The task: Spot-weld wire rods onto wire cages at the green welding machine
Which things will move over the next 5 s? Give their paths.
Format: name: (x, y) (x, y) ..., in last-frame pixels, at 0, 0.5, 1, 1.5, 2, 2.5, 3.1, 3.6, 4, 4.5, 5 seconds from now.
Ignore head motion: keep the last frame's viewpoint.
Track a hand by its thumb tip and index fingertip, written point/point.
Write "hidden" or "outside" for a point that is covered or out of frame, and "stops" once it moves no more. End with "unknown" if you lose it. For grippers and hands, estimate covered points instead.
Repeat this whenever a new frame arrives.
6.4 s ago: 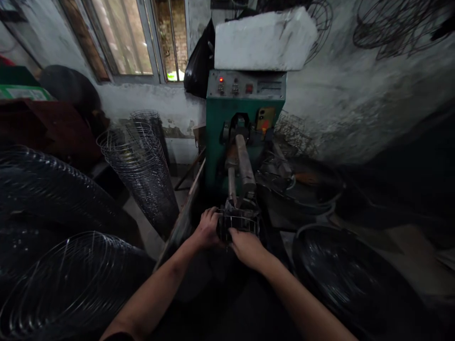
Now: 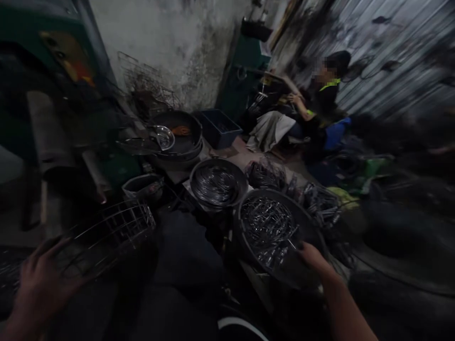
round wire cage: (119, 231) (122, 229) (123, 222) (119, 218) (121, 212) (119, 213) (112, 205) (111, 203) (89, 212) (113, 221) (121, 216)
short wire rod piece: hidden (195, 225) (125, 236) (113, 239) hidden hidden hidden hidden hidden hidden hidden

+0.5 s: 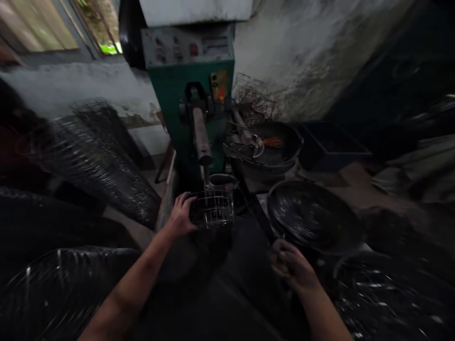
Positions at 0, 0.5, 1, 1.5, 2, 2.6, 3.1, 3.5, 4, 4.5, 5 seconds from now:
round wire cage: (211, 210) (214, 205) (212, 202) (214, 197) (213, 197) (211, 189) (208, 187) (200, 188) (208, 201) (213, 200) (214, 196)
short wire rod piece: (277, 246) (213, 217) (205, 214) hidden hidden hidden hidden hidden hidden hidden hidden
left hand: (200, 222)/(196, 198) (201, 220)/(199, 198) (200, 218)/(196, 194) (205, 215)/(197, 188) (206, 208)/(198, 185) (203, 196)/(194, 174) (199, 201)/(183, 173) (194, 202)/(179, 180) (200, 216)/(193, 196) (206, 216)/(199, 195) (210, 213)/(202, 190)
right hand: (280, 253)/(277, 254) (211, 234)/(209, 219) (212, 219)/(206, 214) (213, 209)/(208, 205) (215, 204)/(210, 201) (223, 202)/(221, 203) (224, 211)/(222, 206) (206, 209)/(200, 202) (208, 217)/(205, 216) (212, 215)/(208, 214) (213, 210)/(210, 207)

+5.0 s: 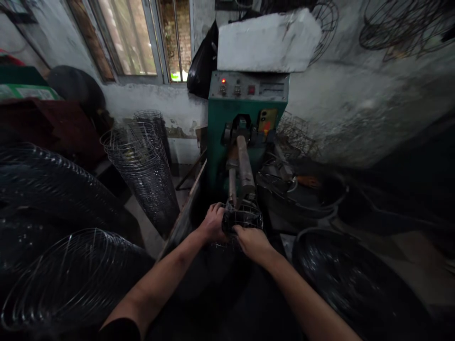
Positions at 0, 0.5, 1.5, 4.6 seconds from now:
round wire cage: (241, 222) (240, 219) (236, 213) (73, 270)
left hand: (233, 239)/(229, 211) (235, 235)/(231, 212) (231, 214)/(225, 194) outside

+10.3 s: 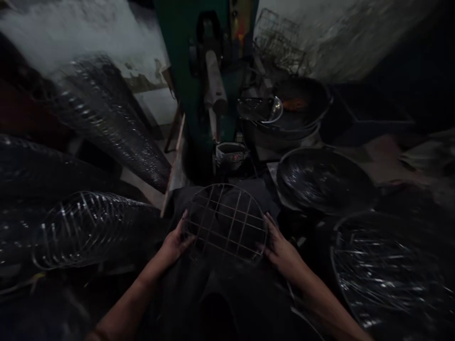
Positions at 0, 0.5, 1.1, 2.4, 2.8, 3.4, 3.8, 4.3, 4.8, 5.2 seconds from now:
wire ring with cross rods: hidden hidden hidden hidden hidden (233, 222) (224, 222) stops
left hand: (193, 237)/(188, 214) (184, 237)/(184, 218) (186, 231)/(185, 226) unknown
right hand: (262, 242)/(263, 216) (259, 208)/(254, 205) (251, 201)/(244, 193) (425, 270)/(442, 276) unknown

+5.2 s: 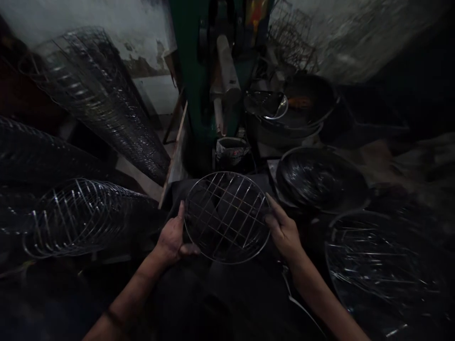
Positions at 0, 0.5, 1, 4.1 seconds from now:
round wire grid cage: (227, 219) (224, 220) (219, 217) (223, 155)
wire ring with cross rods: (227, 217) (224, 219) (218, 218) (223, 158)
left hand: (199, 242)/(180, 203) (190, 241)/(179, 202) (223, 189)/(230, 165) (208, 172)/(200, 136)
right hand: (264, 215)/(263, 194) (255, 224)/(260, 193) (254, 234)/(250, 191) unknown

